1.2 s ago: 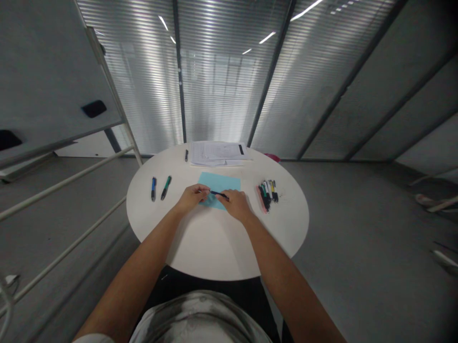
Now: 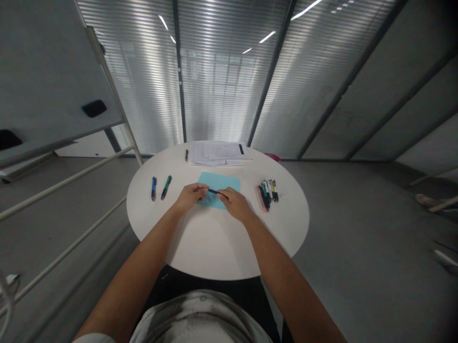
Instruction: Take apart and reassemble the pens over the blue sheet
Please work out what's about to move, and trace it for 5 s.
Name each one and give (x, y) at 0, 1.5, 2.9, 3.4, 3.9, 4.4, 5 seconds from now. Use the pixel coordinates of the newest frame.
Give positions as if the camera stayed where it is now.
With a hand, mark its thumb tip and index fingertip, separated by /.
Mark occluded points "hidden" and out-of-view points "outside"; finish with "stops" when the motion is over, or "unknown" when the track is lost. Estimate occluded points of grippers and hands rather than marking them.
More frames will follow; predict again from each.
black pen: (218, 192) (217, 193) (216, 192) (217, 192) (215, 190) (225, 185) (238, 196)
left hand: (209, 190)/(209, 188) (207, 189)/(208, 186) (205, 187)/(206, 184) (205, 186)/(205, 185) (202, 183)/(202, 183) (209, 193)/(208, 191) (201, 197)/(203, 195)
right hand: (219, 195)/(216, 194) (217, 196)/(218, 195) (218, 195)/(217, 197) (218, 195)/(218, 193) (220, 192)/(220, 189) (238, 178)/(231, 181) (245, 179)/(247, 177)

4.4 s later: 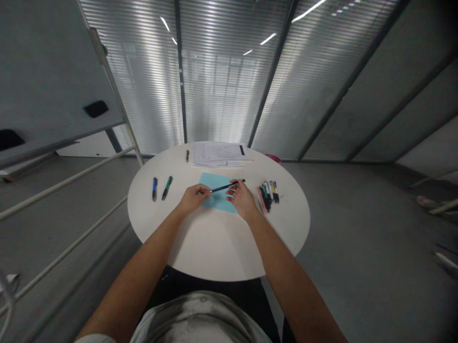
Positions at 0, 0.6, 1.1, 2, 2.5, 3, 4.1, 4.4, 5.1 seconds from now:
black pen: (227, 186) (240, 197) (247, 196) (246, 197) (240, 193) (242, 192) (246, 191) (248, 190) (243, 193)
left hand: (210, 194)/(209, 192) (202, 198)/(205, 196) stops
right hand: (240, 179)/(233, 182) (246, 180)/(248, 178) (258, 179)/(252, 186) (252, 181)/(252, 183) (251, 177)/(236, 184) (233, 190)/(230, 192) (238, 191)/(232, 197) (241, 187)/(234, 184) (241, 184)/(245, 175)

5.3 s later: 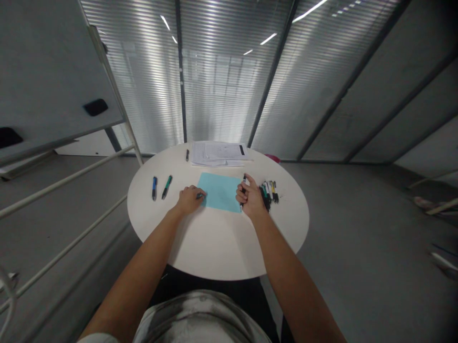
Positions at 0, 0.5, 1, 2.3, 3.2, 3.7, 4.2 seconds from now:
black pen: (243, 192) (242, 193) (256, 187) (256, 195) stops
green and black pen: (167, 187) (167, 187) (167, 187) (167, 187) (168, 185) (174, 184) (191, 184)
left hand: (202, 197)/(205, 195) (202, 197)/(205, 195) (201, 197)/(205, 195) (202, 197)/(206, 195) (175, 183)/(169, 176) (178, 186)/(179, 179) (186, 189)/(192, 184)
right hand: (241, 183)/(245, 174) (243, 185)/(243, 176) (254, 193)/(251, 183) (233, 197)/(229, 195) stops

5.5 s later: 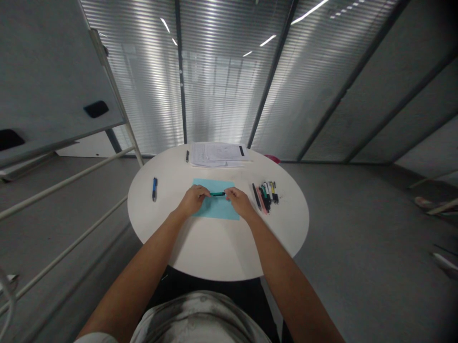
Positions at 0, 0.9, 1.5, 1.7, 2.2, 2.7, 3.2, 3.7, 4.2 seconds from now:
green and black pen: (217, 194) (218, 186) stops
left hand: (206, 195)/(211, 198) (202, 183)/(202, 184) stops
right hand: (227, 191)/(225, 194) (234, 184)/(230, 186) (238, 186)/(237, 191) (238, 187)/(237, 191) (238, 189)/(238, 194) (238, 187)/(238, 194) (236, 190)/(238, 195) (236, 184)/(237, 194) (235, 184)/(236, 193)

